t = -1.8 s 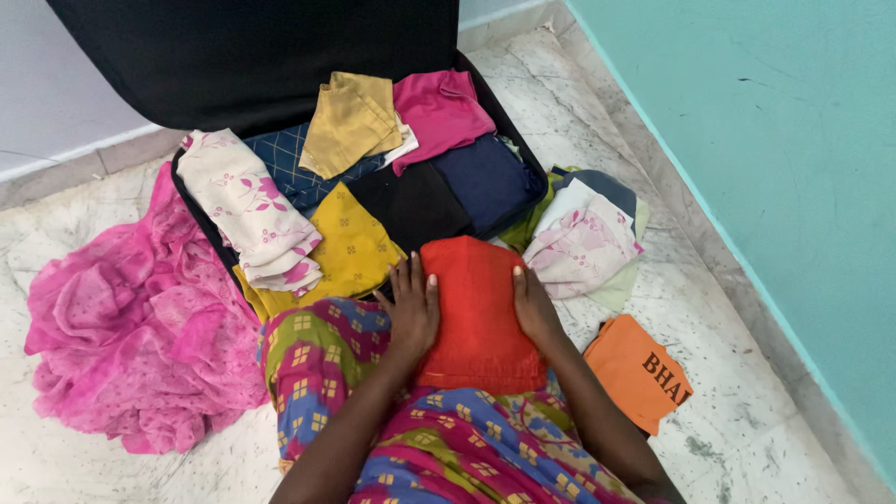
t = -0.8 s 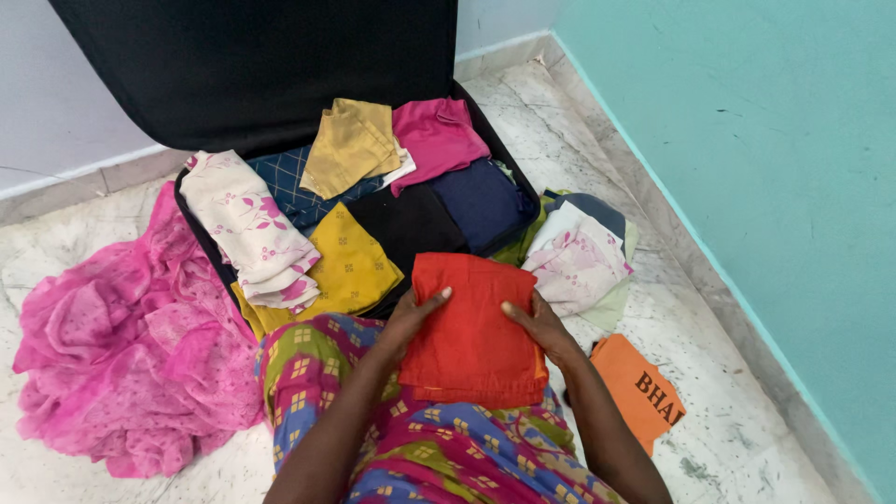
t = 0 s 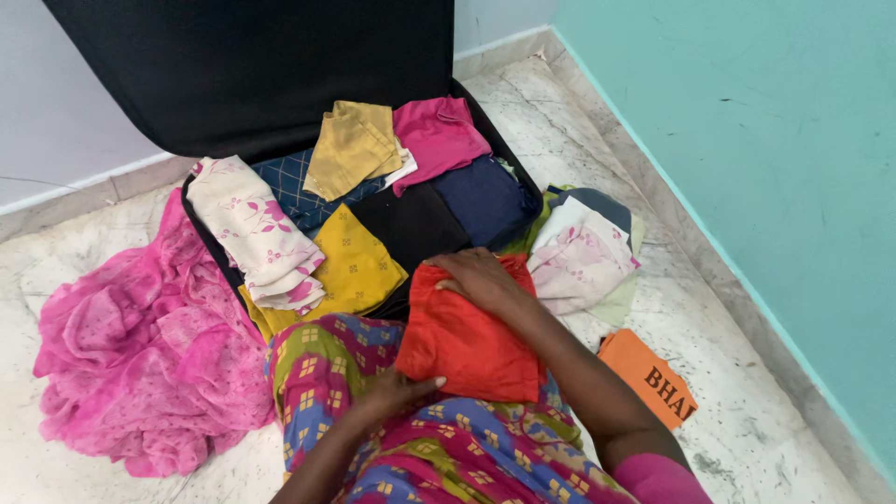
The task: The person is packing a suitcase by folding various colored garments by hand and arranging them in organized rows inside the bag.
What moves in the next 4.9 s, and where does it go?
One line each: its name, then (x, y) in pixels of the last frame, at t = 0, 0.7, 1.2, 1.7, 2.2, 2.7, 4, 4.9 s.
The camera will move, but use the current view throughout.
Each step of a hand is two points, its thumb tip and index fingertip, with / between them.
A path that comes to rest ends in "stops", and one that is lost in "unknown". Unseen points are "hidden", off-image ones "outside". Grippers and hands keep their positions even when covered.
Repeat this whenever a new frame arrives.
folded red garment: (469, 333) (467, 322) (478, 330) (465, 328) (471, 330) (389, 230) (278, 224) (285, 219)
folded pale gold blouse: (353, 147) (353, 147) (353, 147) (353, 147) (353, 147) (353, 147) (330, 157) (319, 164)
left hand: (441, 383)/(431, 375) (495, 318)/(485, 274) (436, 288)/(425, 266) (443, 295)/(426, 271) (445, 305)/(458, 296) (350, 224)/(351, 204) (262, 225)/(242, 222) (264, 221)/(251, 217)
right hand: (437, 284)/(432, 253) (489, 297)/(495, 264) (526, 278)/(530, 262) (475, 296)/(490, 264) (495, 316)/(510, 283) (401, 210)/(407, 195) (300, 189)/(307, 174) (309, 173)/(306, 159)

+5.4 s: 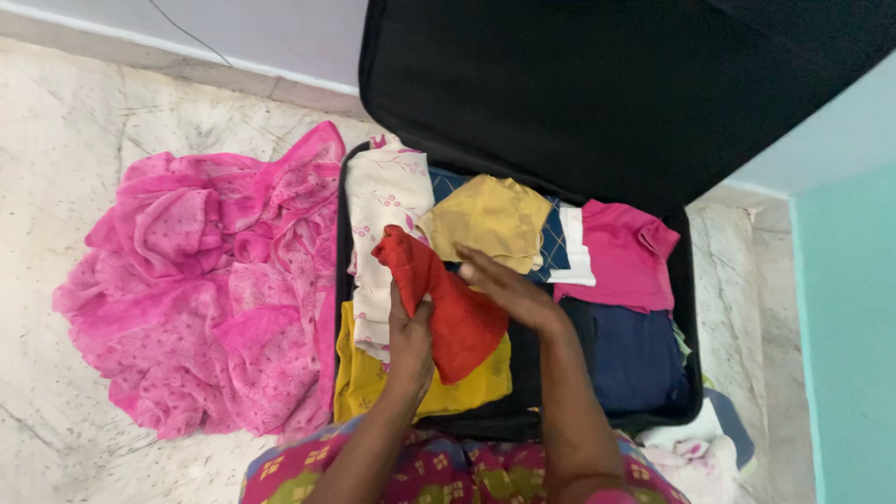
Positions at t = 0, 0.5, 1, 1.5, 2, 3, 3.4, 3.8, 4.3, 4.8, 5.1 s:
folded red garment: (442, 302) (515, 310) (641, 185) (580, 220) (585, 218) (681, 191) (568, 229) (589, 246) stops
left hand: (429, 298)/(411, 263) (454, 305)/(485, 281) (460, 293)/(492, 276) (475, 294)/(505, 284) (476, 296)/(503, 285) (474, 296)/(499, 288) (471, 293)/(498, 282) (461, 293)/(493, 278) (505, 345)/(513, 320) outside outside
right hand: (465, 275)/(463, 251) (506, 316)/(495, 306) (607, 228)/(627, 194) (529, 263)/(545, 236) (545, 261)/(548, 231) (671, 205)/(677, 195) (508, 238)/(524, 227) (592, 320)/(600, 304) outside outside outside

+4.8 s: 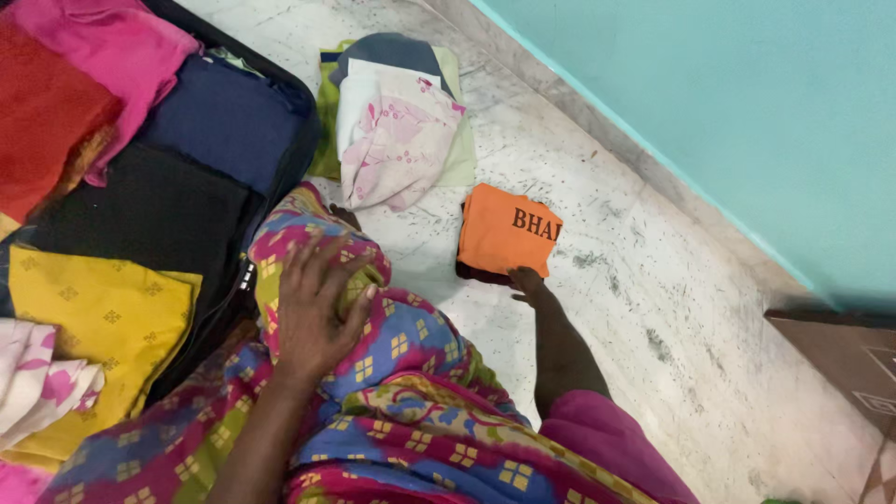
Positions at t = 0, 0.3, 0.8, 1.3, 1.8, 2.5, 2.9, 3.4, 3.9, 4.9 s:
orange shirt with black lettering: (508, 232) (511, 241) (506, 233) (435, 154) (259, 348) (258, 348) (265, 345) (255, 344) (272, 338) (277, 343)
left hand: (367, 287)/(358, 254) (355, 275)/(348, 259) (345, 271)/(339, 257) (305, 280)/(302, 259) (153, 449)/(139, 411) (171, 466)/(97, 451) (241, 393)/(203, 365) (190, 378)/(151, 369) (127, 432)/(103, 431) (137, 414)/(133, 395)
right hand: (505, 255)/(501, 260) (516, 245)/(500, 254) (528, 233)/(522, 235) (460, 173)/(457, 127) (292, 436)/(225, 442) (245, 311)/(239, 284) (229, 397)/(198, 361) (206, 351)/(199, 330) (274, 272)/(284, 252) (236, 301)/(239, 280)

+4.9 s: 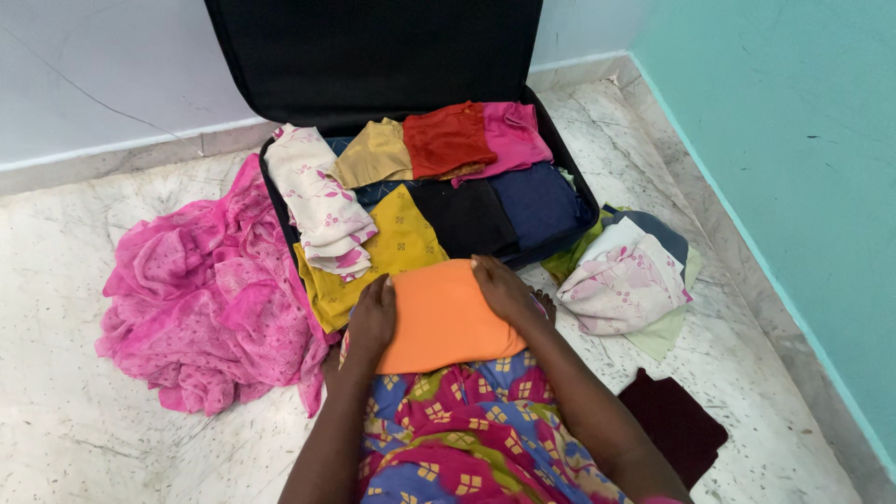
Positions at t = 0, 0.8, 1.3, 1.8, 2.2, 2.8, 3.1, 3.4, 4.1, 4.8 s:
orange shirt with black lettering: (445, 316) (441, 311) (444, 310) (440, 299) (423, 295) (439, 292) (440, 298) (442, 300) (441, 298) (447, 307)
left hand: (387, 286)/(384, 277) (445, 302)/(427, 273) (401, 278)/(388, 264) (413, 307)/(404, 291) (546, 464)/(567, 444) (442, 270)/(433, 249) (422, 279)/(408, 261) (384, 275)/(377, 265) (441, 287)/(420, 263) (375, 289)/(352, 278)
right hand: (477, 263)/(478, 255) (446, 300)/(447, 271) (472, 261)/(476, 249) (482, 265)/(491, 235) (421, 291)/(416, 257) (443, 272)/(444, 251) (459, 260)/(462, 244) (479, 254)/(483, 243) (445, 285)/(452, 256) (506, 262)/(514, 256)

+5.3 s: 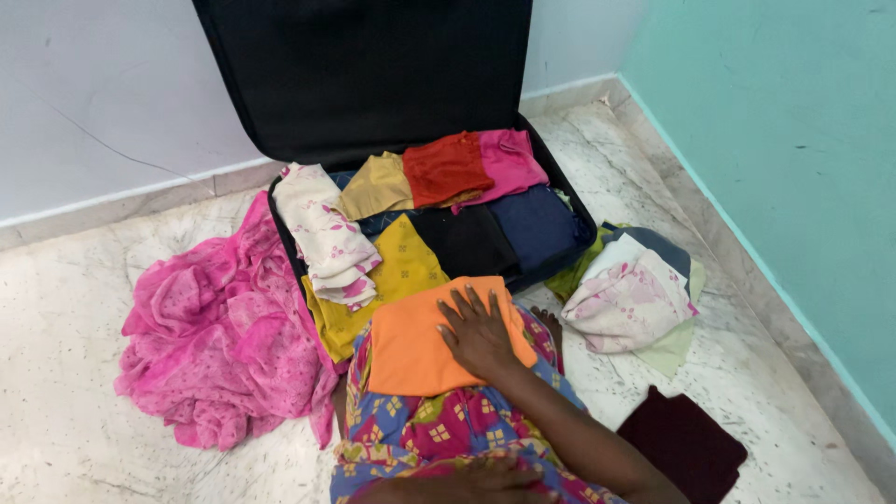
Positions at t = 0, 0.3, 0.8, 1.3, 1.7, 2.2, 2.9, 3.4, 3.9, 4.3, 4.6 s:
orange shirt with black lettering: (441, 336) (443, 339) (450, 324) (443, 307) (452, 336) stops
left hand: outside/(530, 502) (469, 424)/(488, 374) (410, 368)/(427, 336) (389, 322)/(390, 294) (385, 304)/(384, 294) (424, 305)/(409, 278) (385, 320)/(371, 305) (455, 326)/(434, 298) (396, 316)/(380, 299) (457, 322)/(431, 291) (455, 325)/(434, 296)
right hand: (440, 328)/(443, 301) (442, 330)/(443, 301) (501, 347)/(482, 330) (490, 299)/(482, 286) (496, 268)/(498, 264) (462, 294)/(457, 271) (490, 284)/(497, 270) (452, 325)/(452, 292) (490, 291)/(499, 276) (448, 332)/(453, 291) (453, 323)/(459, 290)

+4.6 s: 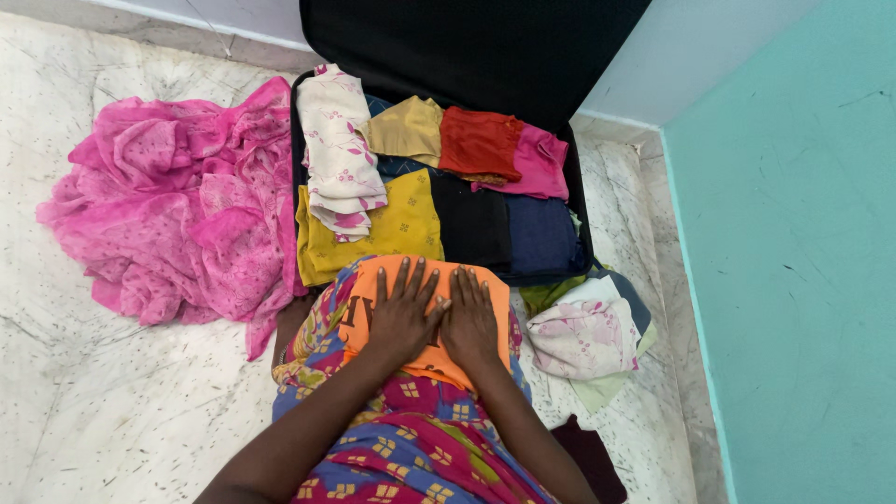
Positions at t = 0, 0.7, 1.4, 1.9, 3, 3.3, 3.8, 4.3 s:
left hand: (446, 305)/(433, 270) (383, 265)/(354, 235) (422, 288)/(403, 253) (378, 268)/(350, 238) (376, 290)/(370, 257) (418, 279)/(402, 242) (420, 283)/(414, 254) (377, 271)/(354, 248)
right hand: (441, 302)/(457, 273) (490, 283)/(518, 271) (469, 283)/(484, 265) (496, 280)/(515, 266) (498, 285)/(498, 276) (464, 288)/(474, 260) (458, 282)/(468, 262) (488, 290)/(503, 281)

